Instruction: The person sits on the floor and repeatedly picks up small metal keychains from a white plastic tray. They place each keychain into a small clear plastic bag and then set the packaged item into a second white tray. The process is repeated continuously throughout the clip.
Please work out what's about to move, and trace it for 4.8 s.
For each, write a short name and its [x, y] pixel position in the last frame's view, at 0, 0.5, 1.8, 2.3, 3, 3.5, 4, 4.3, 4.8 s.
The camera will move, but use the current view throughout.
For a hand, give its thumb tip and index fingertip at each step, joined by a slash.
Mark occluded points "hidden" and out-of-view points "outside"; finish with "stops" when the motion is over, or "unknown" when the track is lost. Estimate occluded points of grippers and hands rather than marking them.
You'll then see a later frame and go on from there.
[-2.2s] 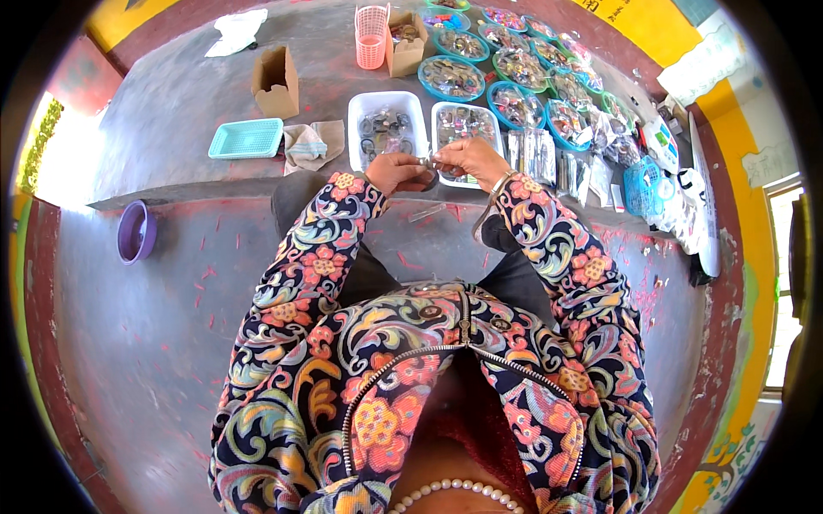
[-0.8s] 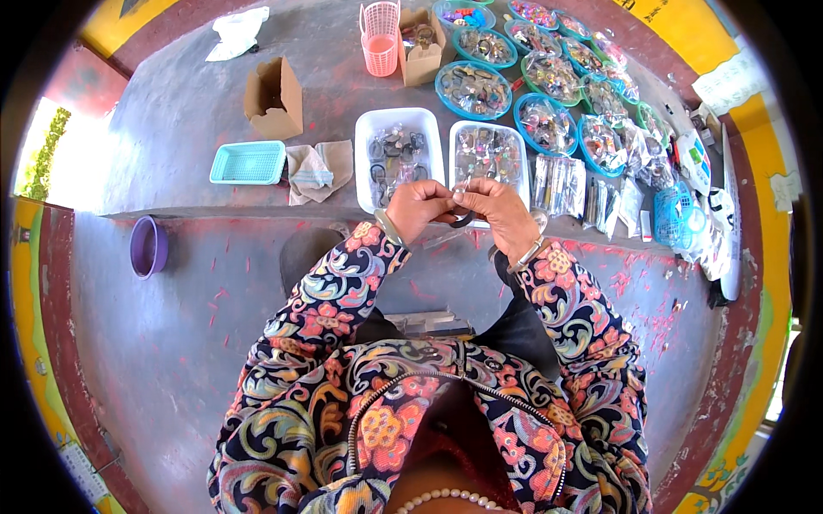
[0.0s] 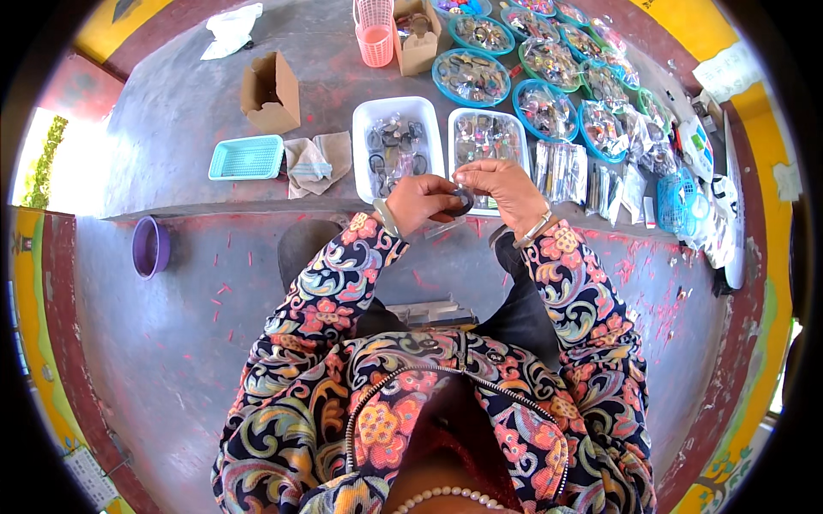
dark gray hair tie in clear bag: [462, 199] [461, 197] [445, 195] [446, 199] [436, 160] [427, 155] [449, 164] [446, 162] [441, 165]
left hand: [455, 200]/[458, 195] [454, 198]/[455, 193] [439, 186]/[443, 183] [439, 191]/[442, 189] [433, 177]/[433, 177] [428, 172]/[428, 166] [436, 181]/[444, 178] [432, 178]/[438, 175] [429, 175]/[434, 176]
right hand: [465, 175]/[460, 175] [460, 168]/[460, 165] [457, 178]/[456, 175] [457, 171]/[455, 171] [472, 160]/[470, 162] [463, 167]/[460, 169] [466, 163]/[463, 166] [461, 167]/[458, 168] [453, 178]/[451, 179]

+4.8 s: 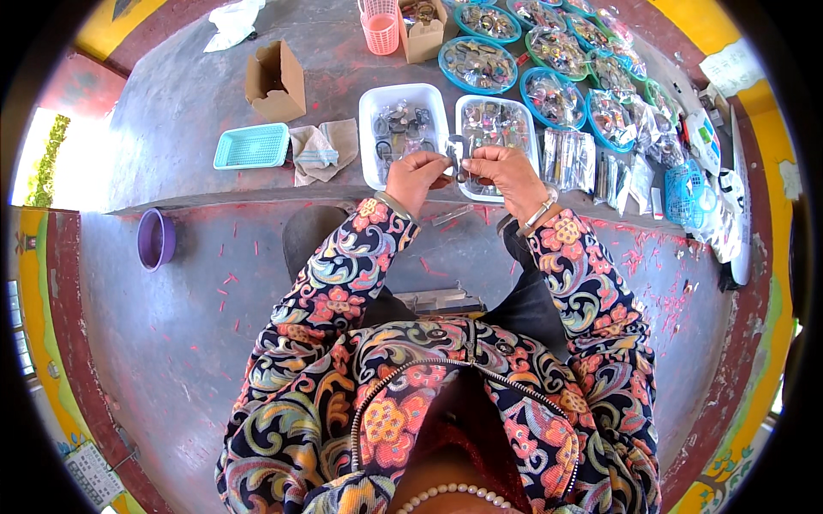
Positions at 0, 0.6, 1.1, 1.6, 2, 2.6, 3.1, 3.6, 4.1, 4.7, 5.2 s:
dark gray hair tie in clear bag: [457, 152] [465, 155] [456, 159] [459, 166] [471, 153] [467, 158] [464, 164] [468, 170] [477, 177] [463, 156] [441, 176]
left hand: [445, 161]/[449, 162] [449, 163]/[455, 159] [461, 182]/[460, 170] [459, 188]/[457, 173] [461, 187]/[454, 178] [458, 188]/[450, 182] [460, 185]/[460, 182] [465, 196]/[470, 190] [472, 204]/[476, 199] [460, 179]/[467, 179] [440, 192]/[438, 194]
right hand: [468, 164]/[467, 166] [472, 172]/[469, 163] [468, 172]/[466, 168] [461, 171]/[459, 169] [476, 154]/[474, 155] [470, 160]/[468, 161] [469, 156]/[466, 159] [471, 155]/[466, 154] [472, 151]/[472, 158] [480, 143]/[480, 153] [472, 156]/[470, 154]

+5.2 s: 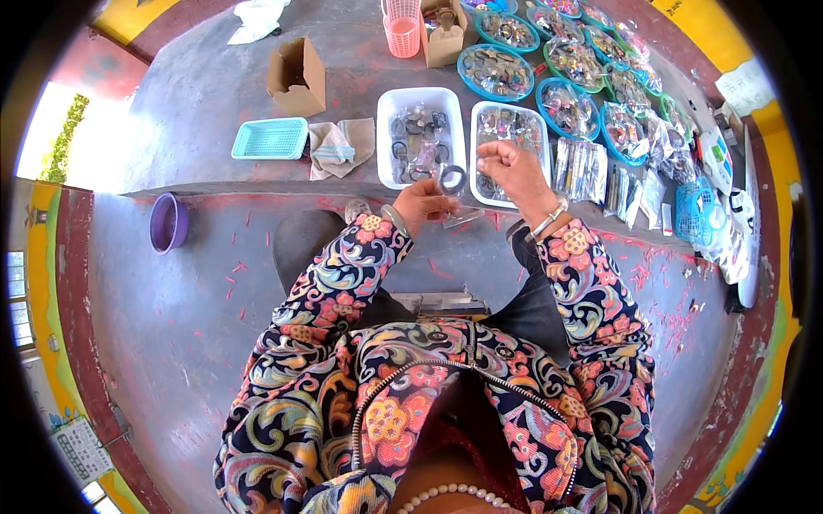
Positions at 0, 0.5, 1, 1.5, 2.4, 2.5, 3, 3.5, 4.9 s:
dark gray hair tie in clear bag: [453, 180] [437, 154] stops
thin green-beaded hair tie in clear bag: hidden hidden hidden hidden [533, 170] [518, 167] [493, 154] [468, 182] [468, 188]
left hand: [451, 196]/[449, 198] [432, 136]/[428, 149] [432, 129]/[441, 137] [419, 167]/[422, 183] [450, 180]/[449, 196] [440, 179]/[441, 195] [448, 172]/[459, 177] [452, 175]/[462, 178] [454, 183]/[463, 184]
right hand: [483, 161]/[481, 160] [512, 147]/[503, 147] [531, 133]/[523, 136] [523, 161]/[528, 168] [531, 163]/[534, 173] [524, 165]/[524, 173] [517, 149]/[513, 150] [486, 172]/[480, 175] [480, 182]/[481, 184]

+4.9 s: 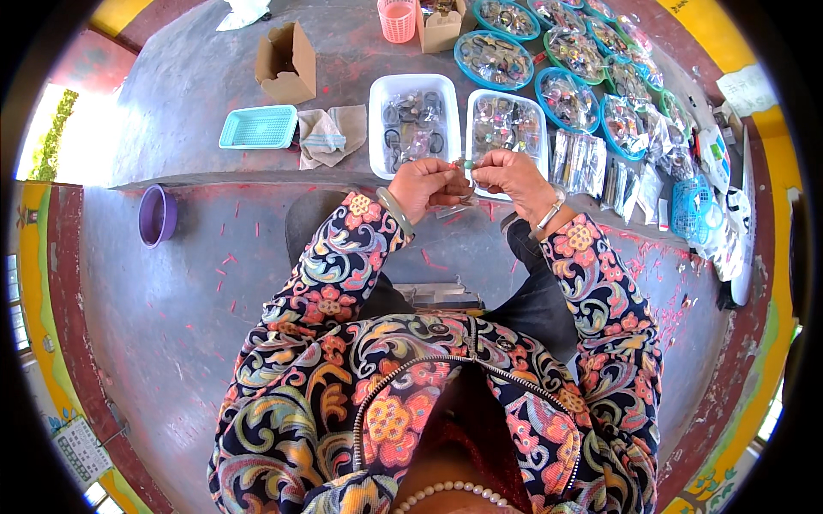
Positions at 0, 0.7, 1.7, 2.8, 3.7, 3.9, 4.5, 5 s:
thin green-beaded hair tie in clear bag: [464, 177] [459, 182] [451, 187] [460, 171] [470, 174] [474, 173] [387, 159] [396, 139]
left hand: [450, 171]/[459, 173] [453, 173]/[460, 177] [452, 169]/[459, 175] [457, 194]/[459, 192] [443, 164]/[454, 172] [444, 163]/[455, 170] [373, 164]/[377, 164] [388, 144]/[389, 145]
right hand: [477, 172]/[478, 174] [474, 175]/[474, 174] [469, 168]/[467, 170] [487, 150]/[482, 153] [485, 150]/[480, 155] [487, 149]/[482, 154] [510, 142]/[499, 144] [506, 150]/[495, 151]

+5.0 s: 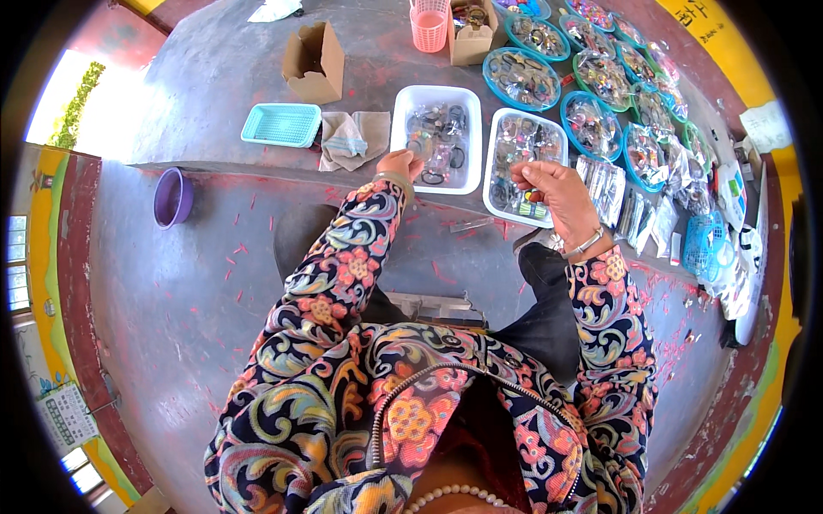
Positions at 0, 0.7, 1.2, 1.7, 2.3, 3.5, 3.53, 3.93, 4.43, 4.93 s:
dark brown hair tie in clear bag: hidden hidden hidden hidden hidden hidden hidden [492, 176] [486, 201] [490, 193]
left hand: [409, 153]/[411, 155] outside unknown
right hand: [529, 170]/[517, 171] [565, 150]/[558, 151] [537, 169]/[537, 172] [529, 148]/[534, 146] [518, 140]/[522, 147] [525, 140]/[527, 145] [531, 140]/[536, 143] [519, 174]/[518, 172] [498, 168]/[502, 163] [496, 159]/[498, 158]

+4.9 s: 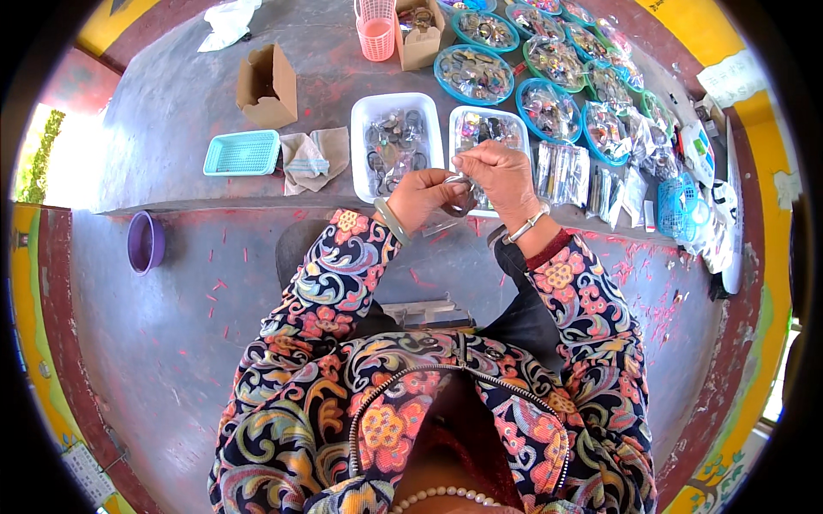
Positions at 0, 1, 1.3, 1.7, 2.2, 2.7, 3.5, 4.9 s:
dark brown hair tie in clear bag: [457, 197] [450, 185] [451, 190] [452, 189] [454, 190] [452, 189] [436, 160] [400, 174]
left hand: [458, 184]/[466, 189] [442, 171]/[448, 172] [443, 175]/[450, 177] [442, 178]/[448, 178] [442, 172]/[449, 172] [438, 165]/[448, 168] [420, 158]/[430, 159] [392, 161]/[393, 158]
right hand: [458, 163]/[460, 161] [458, 169]/[456, 166] [456, 171]/[455, 168] [458, 172]/[457, 170] [460, 170]/[457, 168] [461, 161]/[458, 162] [457, 166]/[455, 168] [482, 153]/[474, 153]

